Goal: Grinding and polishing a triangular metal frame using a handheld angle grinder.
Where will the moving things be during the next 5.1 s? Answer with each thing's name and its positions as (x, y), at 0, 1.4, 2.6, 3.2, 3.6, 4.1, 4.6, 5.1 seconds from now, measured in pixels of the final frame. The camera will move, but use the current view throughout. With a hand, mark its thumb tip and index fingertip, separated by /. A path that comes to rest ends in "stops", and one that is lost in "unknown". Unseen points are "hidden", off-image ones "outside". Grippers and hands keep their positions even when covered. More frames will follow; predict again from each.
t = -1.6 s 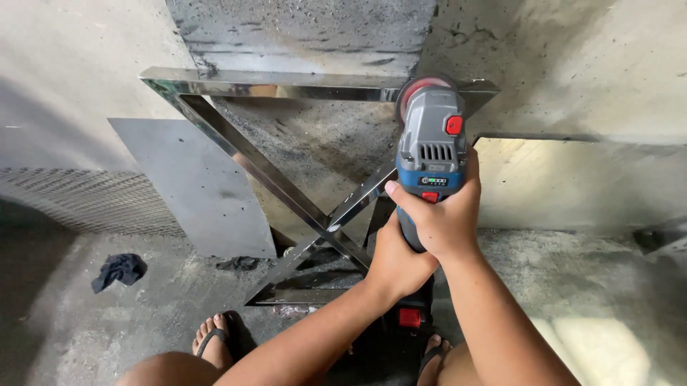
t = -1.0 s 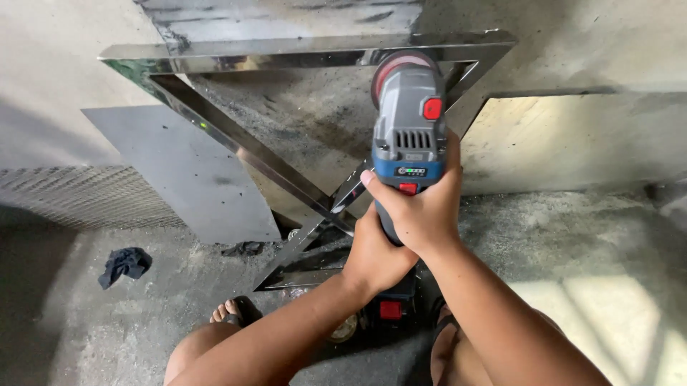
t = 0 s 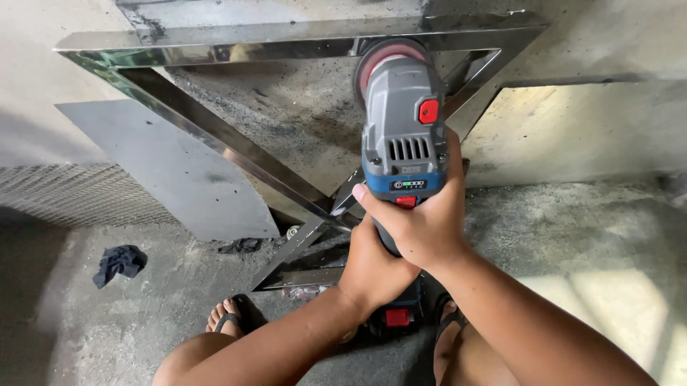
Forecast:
grey and blue cordless angle grinder: (405, 179) (396, 181) (449, 180) (441, 180) (458, 175) (478, 169) (496, 160) (504, 151)
left hand: (423, 241)/(415, 207) (421, 236)/(417, 200) (440, 249)/(417, 214) (440, 242)/(419, 217) (442, 250)/(423, 216) (445, 246)/(424, 203) (453, 237)/(434, 198) (462, 231)/(441, 194)
right hand: (361, 187)/(412, 129) (355, 193)/(400, 132) (395, 185)/(446, 142) (396, 187)/(448, 143) (411, 178)/(466, 140) (431, 169)/(482, 140) (441, 154)/(493, 131) (451, 145)/(507, 119)

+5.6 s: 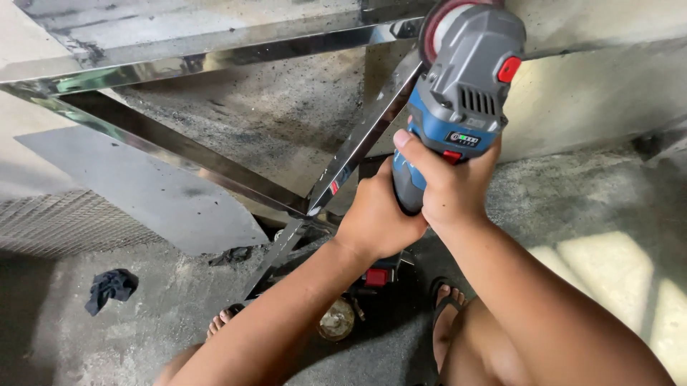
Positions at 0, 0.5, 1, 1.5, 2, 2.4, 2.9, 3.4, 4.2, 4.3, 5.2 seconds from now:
grey and blue cordless angle grinder: (456, 132) (446, 142) (447, 140) (412, 150) (465, 138) (465, 142) (406, 155) (426, 156) (438, 155) (433, 158) (447, 157)
left hand: (431, 211)/(407, 176) (453, 203)/(428, 180) (436, 215)/(420, 182) (428, 211)/(408, 180) (443, 217)/(428, 187) (445, 219)/(431, 186) (423, 215)/(405, 184) (436, 221)/(419, 190) (447, 222)/(429, 190) (447, 222)/(426, 192) (452, 224)/(435, 193)
right hand: (397, 134)/(446, 99) (394, 151)/(445, 102) (397, 143)/(452, 102) (367, 162)/(407, 102) (412, 142)/(455, 111) (412, 144)/(454, 115) (359, 166)/(400, 107) (380, 166)/(422, 113) (391, 165)/(434, 115) (387, 169)/(431, 118) (400, 165)/(444, 120)

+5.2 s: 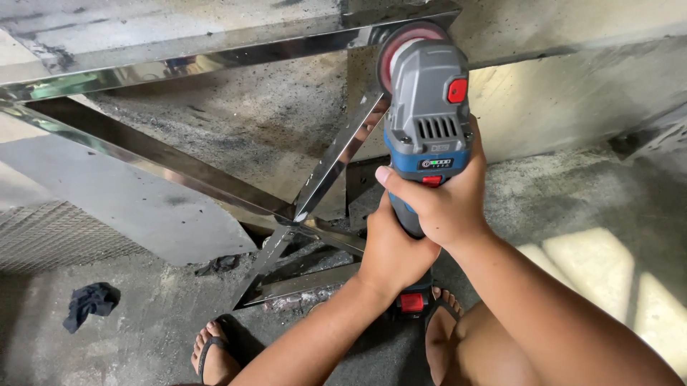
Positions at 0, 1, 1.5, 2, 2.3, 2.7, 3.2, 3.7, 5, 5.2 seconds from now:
grey and blue cordless angle grinder: (430, 158) (425, 162) (408, 171) (413, 159) (403, 164) (415, 161) (389, 166) (396, 168) (396, 162) (412, 156)
left hand: (438, 224)/(421, 195) (440, 224)/(421, 193) (432, 225)/(422, 193) (426, 224)/(408, 193) (426, 220)/(413, 186) (429, 225)/(410, 195) (417, 218)/(405, 183) (416, 226)/(405, 191) (413, 225)/(396, 194) (418, 226)/(404, 198)
right hand: (384, 167)/(426, 121) (385, 173)/(428, 119) (369, 184)/(407, 124) (371, 170)/(412, 117) (362, 179)/(403, 117) (372, 172)/(414, 118) (349, 181)/(386, 119) (354, 184)/(394, 122) (351, 174)/(394, 118) (366, 165)/(411, 118)

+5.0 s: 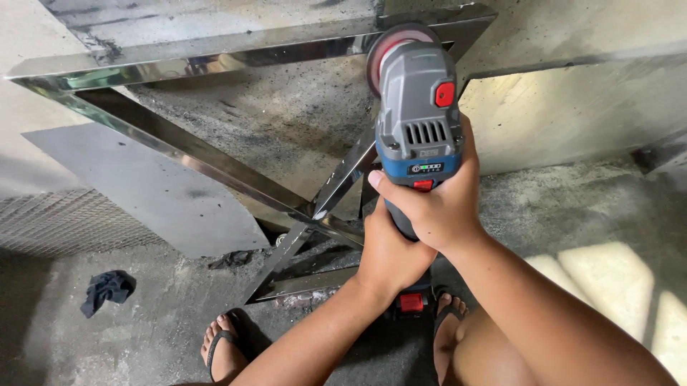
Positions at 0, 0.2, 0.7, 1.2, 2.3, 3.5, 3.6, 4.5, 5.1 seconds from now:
grey and blue cordless angle grinder: (421, 163) (437, 157) (410, 161) (420, 164) (442, 166) (421, 160) (429, 157) (433, 144) (422, 149)
left hand: (434, 226)/(417, 195) (440, 228)/(425, 199) (428, 223)/(411, 193) (434, 228)/(416, 199) (451, 230)/(433, 202) (435, 223)/(416, 195) (436, 224)/(418, 194) (433, 216)/(418, 183) (431, 217)/(412, 187)
right hand: (377, 172)/(422, 119) (392, 164)/(440, 119) (367, 174)/(410, 118) (377, 173)/(424, 118) (398, 171)/(445, 124) (376, 169)/(421, 115) (381, 167)/(429, 113) (381, 152)/(447, 93) (373, 157)/(433, 103)

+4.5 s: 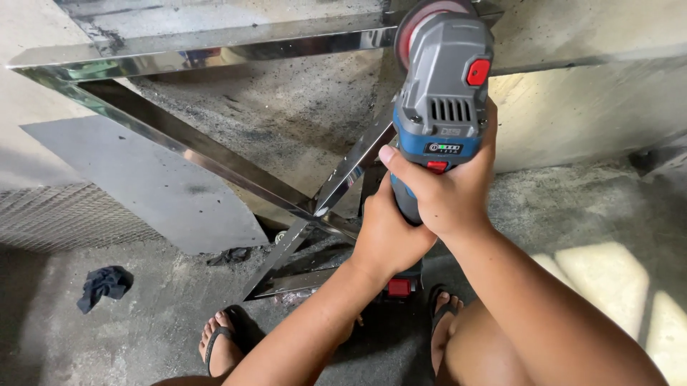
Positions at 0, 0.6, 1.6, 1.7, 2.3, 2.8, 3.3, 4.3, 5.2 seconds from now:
grey and blue cordless angle grinder: (438, 143) (427, 147) (409, 158) (407, 160) (441, 162) (410, 165) (425, 165) (399, 168) (438, 168)
left hand: (437, 214)/(421, 181) (434, 216)/(415, 185) (434, 207)/(423, 173) (432, 207)/(421, 174) (448, 225)/(430, 198) (433, 213)/(422, 179) (443, 225)/(432, 194) (435, 222)/(425, 190) (455, 227)/(439, 188)
right hand: (387, 149)/(453, 91) (378, 154)/(440, 100) (364, 171)/(419, 105) (363, 175)/(416, 108) (395, 170)/(448, 116) (367, 180)/(414, 114) (382, 177)/(430, 116) (358, 187)/(403, 113) (394, 177)/(442, 121)

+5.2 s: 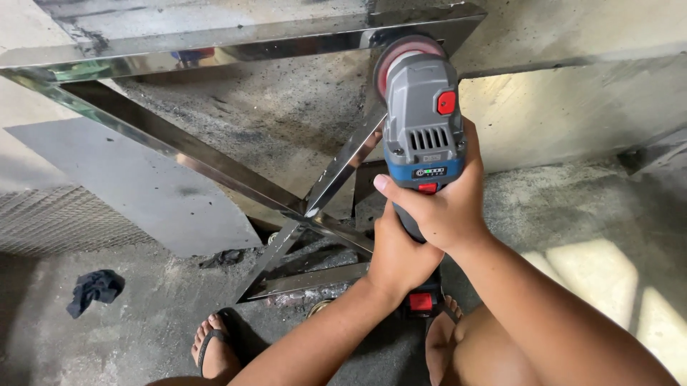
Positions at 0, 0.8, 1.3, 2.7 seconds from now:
grey and blue cordless angle grinder: (426, 167) (425, 165) (448, 159) (528, 178)
left hand: (443, 226)/(428, 188) (439, 225)/(425, 189) (453, 229)/(435, 200) (503, 281)/(475, 244)
right hand: (382, 176)/(429, 121) (379, 175)/(424, 120) (403, 166)/(454, 127) (472, 184)/(513, 164)

